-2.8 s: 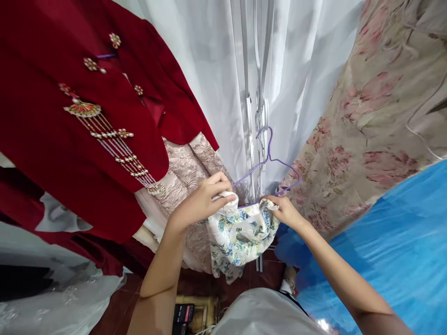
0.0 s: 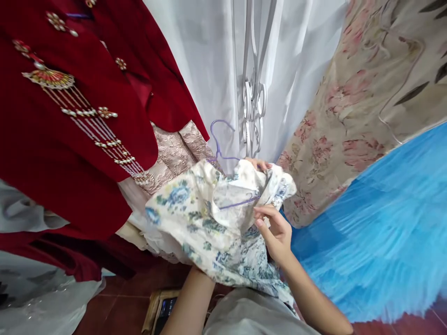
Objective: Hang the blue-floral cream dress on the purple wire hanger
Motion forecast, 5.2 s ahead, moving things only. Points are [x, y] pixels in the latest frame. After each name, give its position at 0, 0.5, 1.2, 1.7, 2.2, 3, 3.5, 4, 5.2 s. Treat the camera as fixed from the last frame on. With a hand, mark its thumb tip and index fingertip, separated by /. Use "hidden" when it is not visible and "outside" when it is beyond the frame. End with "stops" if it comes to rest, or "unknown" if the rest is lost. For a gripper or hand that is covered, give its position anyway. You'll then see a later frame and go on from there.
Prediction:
blue-floral cream dress: [223, 225] [249, 208] [239, 196] [250, 192] [255, 196] [242, 199] [272, 212] [276, 237] [229, 203]
right hand: [257, 220]/[252, 213] [268, 211]/[270, 215] [247, 225]/[249, 236] [254, 163]/[253, 175] [255, 162]/[254, 173] [237, 214]/[242, 221] [251, 236]/[246, 233] [311, 203]/[318, 208] [263, 184]/[276, 192]

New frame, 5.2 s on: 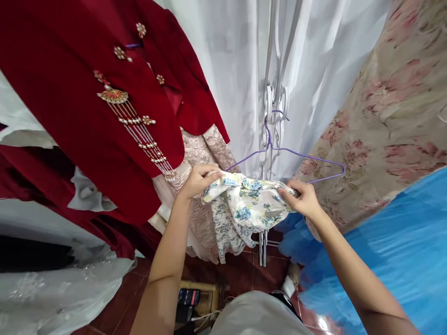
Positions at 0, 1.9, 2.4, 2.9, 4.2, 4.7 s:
blue-floral cream dress: [244, 205] [278, 200] [281, 204] [264, 205] [216, 276] [222, 244]
purple wire hanger: [275, 162] [275, 162] [275, 162] [247, 163] hidden hidden
left hand: [221, 173]/[217, 181] [240, 163]/[241, 166] [235, 188]/[232, 179] [220, 200]/[231, 197] unknown

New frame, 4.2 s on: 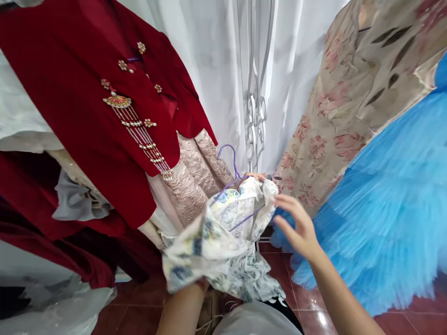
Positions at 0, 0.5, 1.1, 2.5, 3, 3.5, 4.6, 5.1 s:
blue-floral cream dress: [227, 240] [225, 226] [238, 221] [269, 198] [259, 189] [252, 190] [258, 192] [264, 186]
purple wire hanger: hidden hidden [236, 171] [273, 162] [267, 154] [261, 147] stops
right hand: [274, 225]/[267, 206] [295, 200]/[289, 210] [295, 192]/[291, 195] [288, 188]/[294, 191] [273, 190]/[273, 192] [263, 201]/[266, 201] [259, 209]/[260, 219] [268, 149]/[263, 157]

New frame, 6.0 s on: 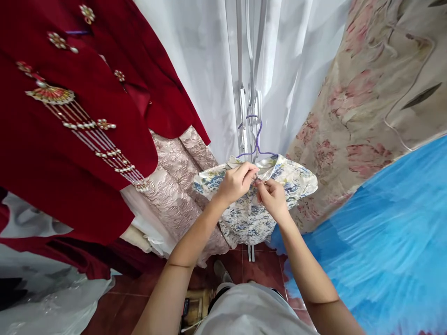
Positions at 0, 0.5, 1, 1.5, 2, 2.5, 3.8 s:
blue-floral cream dress: [251, 203] [250, 196] [257, 200] [246, 241] [236, 254] [255, 246] [230, 210]
left hand: [256, 171]/[258, 173] [208, 172]/[203, 181] [206, 177]/[209, 179] [235, 210]/[238, 210] [237, 228]/[231, 224] [256, 257]/[257, 238] [199, 173]/[201, 172]
right hand: [257, 181]/[255, 187] [247, 216]/[252, 227] [245, 218]/[248, 225] [256, 244]/[256, 246] [245, 247]/[247, 248] [254, 230]/[255, 234] [273, 210]/[270, 219]

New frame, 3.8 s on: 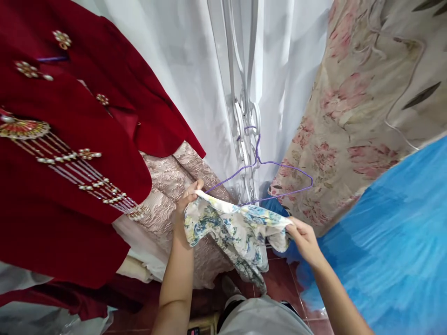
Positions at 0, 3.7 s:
blue-floral cream dress: [237, 231] [247, 217]
left hand: [199, 194]/[200, 192] [206, 218]/[215, 211]
right hand: [283, 225]/[281, 234] [277, 226]/[276, 225]

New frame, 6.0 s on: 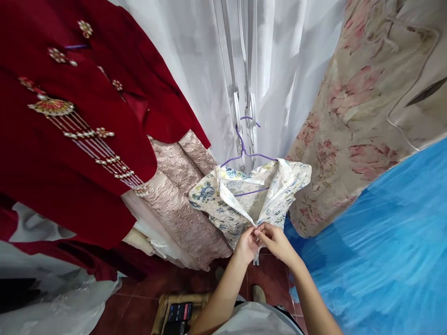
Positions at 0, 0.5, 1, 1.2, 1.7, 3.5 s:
blue-floral cream dress: [250, 203] [251, 203] [249, 204] [246, 202] [239, 200] [245, 221]
right hand: [255, 232]/[256, 237] [256, 233]/[256, 236] [254, 228]/[257, 236] [252, 217]/[254, 223] [240, 169]/[241, 178] [239, 237]/[244, 247]

